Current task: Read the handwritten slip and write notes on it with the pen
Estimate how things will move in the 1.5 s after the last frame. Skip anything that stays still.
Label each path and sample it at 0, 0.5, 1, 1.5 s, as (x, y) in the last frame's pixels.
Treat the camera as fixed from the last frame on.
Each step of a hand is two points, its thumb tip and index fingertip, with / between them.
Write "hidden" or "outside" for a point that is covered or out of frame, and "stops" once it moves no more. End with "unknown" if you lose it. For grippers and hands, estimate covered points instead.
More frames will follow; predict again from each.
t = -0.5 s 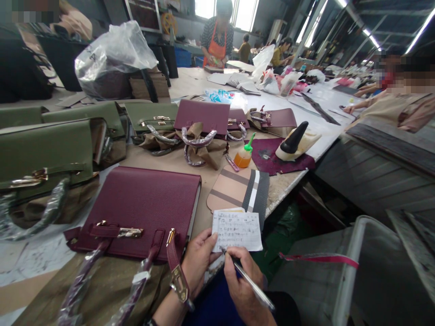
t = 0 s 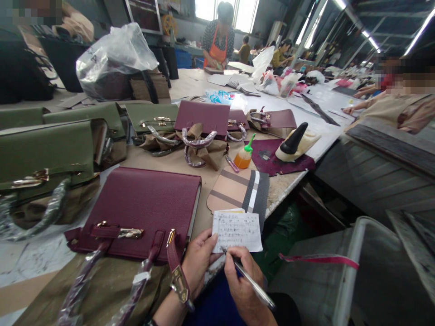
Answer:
silver and black pen: (249, 280) (250, 281) (248, 281) (308, 293)
right hand: (231, 257)/(228, 256) (231, 256)/(227, 256) (231, 257)/(227, 258) (284, 261)/(279, 249)

